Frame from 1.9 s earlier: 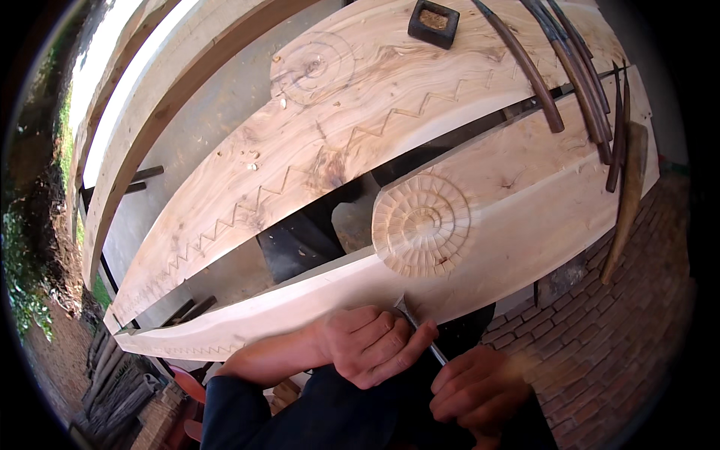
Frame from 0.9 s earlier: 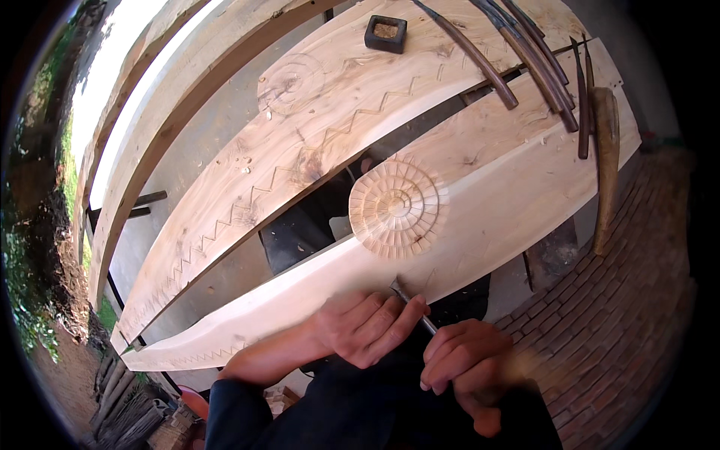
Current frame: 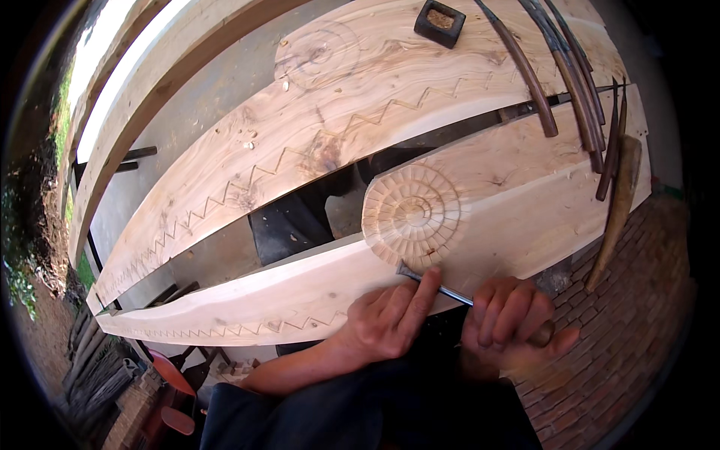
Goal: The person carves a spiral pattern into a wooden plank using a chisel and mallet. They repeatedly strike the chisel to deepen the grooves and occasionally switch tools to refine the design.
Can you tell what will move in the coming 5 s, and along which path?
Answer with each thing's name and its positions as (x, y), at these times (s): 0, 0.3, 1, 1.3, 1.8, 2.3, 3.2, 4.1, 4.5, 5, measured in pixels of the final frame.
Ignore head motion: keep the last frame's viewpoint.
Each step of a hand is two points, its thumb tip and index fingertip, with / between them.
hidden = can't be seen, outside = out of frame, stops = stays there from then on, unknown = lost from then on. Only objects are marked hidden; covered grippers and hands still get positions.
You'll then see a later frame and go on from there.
flat chisel with a stubby wooden handle: (468, 301) (468, 301) (470, 297) (469, 295) (468, 295) (469, 292) (463, 307) (470, 312) (465, 310) (421, 327)
left hand: (414, 292)/(432, 266) (414, 290)/(431, 266) (415, 290)/(433, 262) (415, 289)/(432, 264) (413, 287)/(427, 264) (409, 290)/(426, 264) (406, 299)/(424, 272) (423, 295)/(438, 274) (417, 295)/(433, 276) (383, 298)/(406, 274)
right hand: (589, 336)/(519, 341) (591, 338)/(520, 340) (594, 334)/(524, 334) (589, 327)/(524, 328) (590, 312)/(521, 328) (594, 303)/(526, 321) (582, 336)/(513, 346) (585, 359)/(520, 352) (557, 412)/(493, 347) (471, 425)/(446, 393)

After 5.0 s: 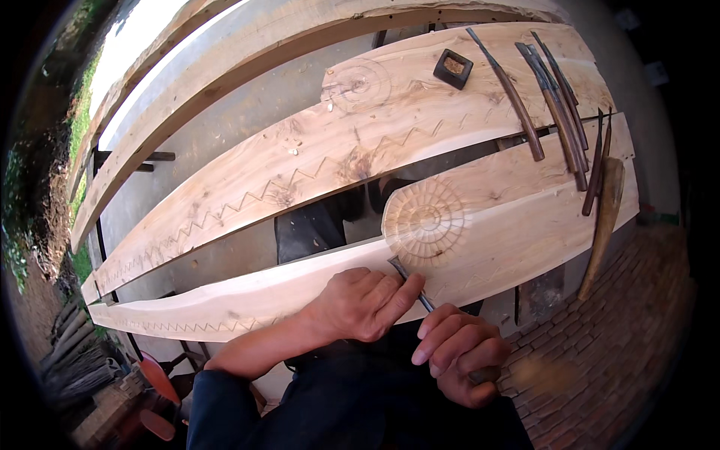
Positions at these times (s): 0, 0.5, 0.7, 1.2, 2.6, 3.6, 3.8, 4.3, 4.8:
flat chisel with a stubby wooden handle: (432, 312) (428, 296) (429, 297) (429, 297) (428, 297) (420, 308) (424, 302) (423, 297) (411, 297)
left hand: (396, 296)/(418, 270) (395, 281)/(413, 259) (396, 280)/(415, 259) (395, 283)/(415, 260) (397, 281)/(412, 258) (387, 286)/(406, 267) (393, 283)/(409, 265) (394, 279)/(409, 261) (394, 279)/(405, 257)
right hand: (484, 392)/(456, 370) (495, 365)/(455, 354) (494, 369)/(455, 356) (488, 372)/(454, 356) (481, 354)/(453, 355) (481, 374)/(445, 368) (470, 373)/(441, 363) (470, 369)/(443, 356) (424, 389)/(424, 362)

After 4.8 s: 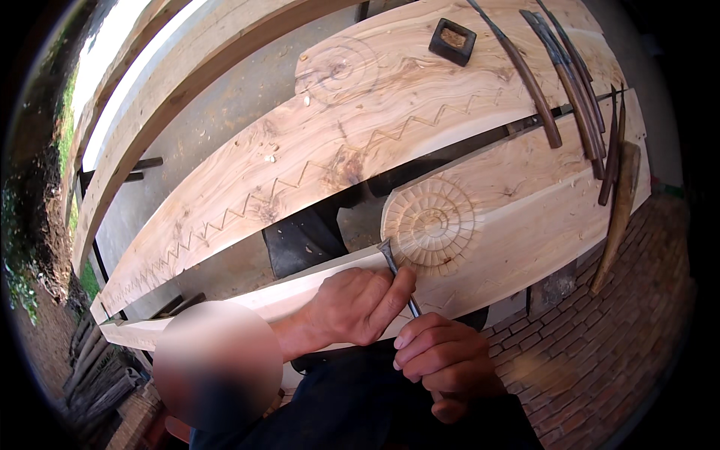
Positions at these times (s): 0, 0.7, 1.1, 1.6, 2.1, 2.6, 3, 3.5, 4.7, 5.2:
flat chisel with a stubby wooden handle: (417, 315) (425, 310) (423, 324) (413, 314) (412, 314) (408, 314) (398, 316) (396, 315) (392, 312) (412, 309)
left hand: (398, 288)/(410, 267) (396, 291)/(415, 265) (404, 294)/(407, 281) (398, 285)/(407, 267) (394, 285)/(409, 268) (395, 289)/(408, 267) (394, 297)/(407, 264) (394, 290)/(403, 267) (391, 305)/(405, 265) (401, 299)/(416, 267)
right hand: (433, 418)/(433, 382) (461, 403)/(442, 375) (454, 419)/(443, 387) (411, 424)/(418, 382) (411, 424)/(418, 381) (398, 422)/(407, 381) (370, 420)/(389, 383) (365, 418)/(384, 381) (377, 421)/(386, 376) (403, 413)/(406, 369)

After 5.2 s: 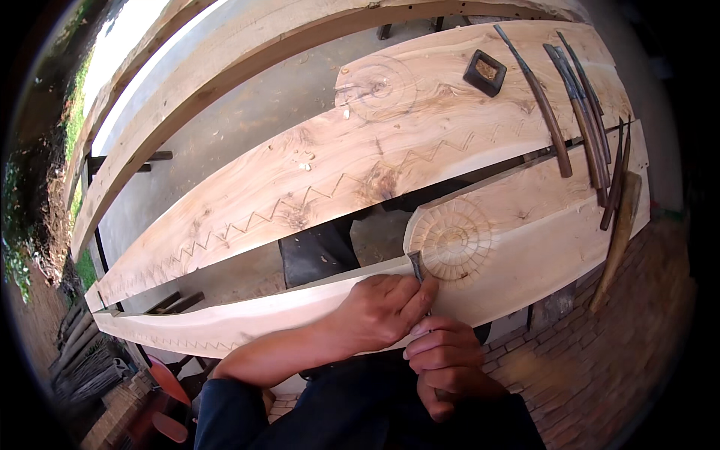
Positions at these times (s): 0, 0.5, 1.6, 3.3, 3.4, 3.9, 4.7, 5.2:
flat chisel with a stubby wooden handle: (429, 318) (398, 350) (407, 373) (445, 360) (545, 315) (565, 74) (640, 172) (647, 275)
left hand: (416, 309)/(433, 280) (397, 330)/(418, 308) (409, 344)/(412, 336) (400, 356)/(392, 341) (403, 342)/(398, 328) (401, 332)/(402, 329) (399, 310)/(401, 300) (456, 326)/(467, 316)
right hand: (421, 415)/(421, 375) (350, 416)/(384, 401) (394, 439)/(416, 428) (434, 379)/(444, 376) (534, 317)/(544, 310) (572, 60)/(561, 72) (651, 164)/(646, 161) (673, 290)/(656, 279)

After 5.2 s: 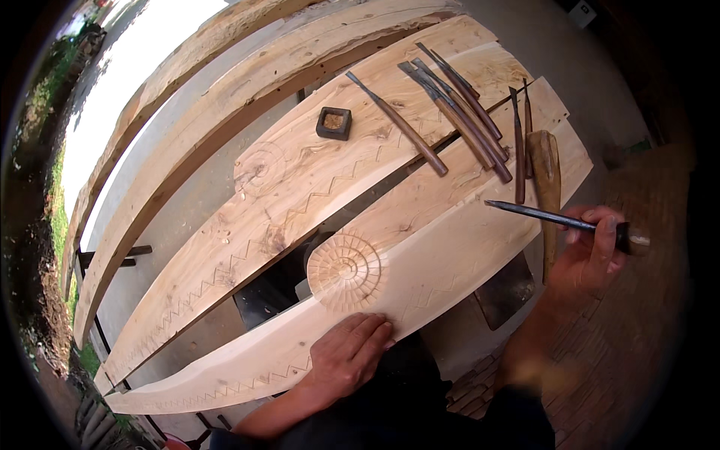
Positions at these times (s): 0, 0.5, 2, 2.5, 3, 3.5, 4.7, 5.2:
flat chisel with a stubby wooden handle: (568, 222) (353, 177) (275, 224) (278, 222) (280, 222) (288, 214) (301, 235) (302, 237)
left hand: (386, 342)/(388, 330) (291, 273)/(298, 259) (301, 269)/(302, 263) (300, 267)/(305, 259) (302, 269)/(307, 254) (309, 268)/(306, 258) (314, 272)/(316, 263) (315, 272)/(317, 261)
right hand: (613, 217)/(586, 219) (335, 119)/(336, 149) (251, 145)/(239, 211) (259, 147)/(241, 196) (251, 148)/(242, 176) (257, 135)/(249, 190) (237, 171)/(260, 228) (233, 175)/(263, 231)

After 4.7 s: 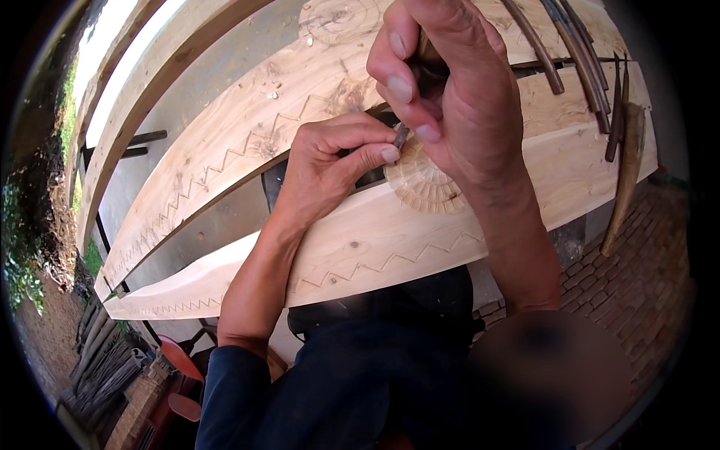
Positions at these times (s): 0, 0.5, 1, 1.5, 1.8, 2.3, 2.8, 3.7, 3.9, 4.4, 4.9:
flat chisel with a stubby wooden handle: (420, 90) (421, 93) (422, 96) (405, 92) (411, 92) (413, 265) (407, 253) (405, 251) stops
left hand: (395, 153)/(399, 143) (397, 154)/(402, 140) (393, 158)/(400, 145) (390, 162)/(397, 147) (397, 169)/(397, 145) (386, 235)/(404, 203) (385, 231)/(401, 197) (387, 229)/(401, 196) (388, 228)/(403, 195) (387, 227)/(400, 194) (395, 229)/(408, 195)
right hand: outside/(393, 44) outside/(399, 49) outside/(391, 64) (343, 7)/(379, 82) (346, 17)/(390, 84) (391, 412)/(417, 351) (380, 388)/(404, 338) (379, 377)/(399, 332) (373, 375)/(394, 331) (354, 363)/(389, 330) (373, 363)/(407, 318)

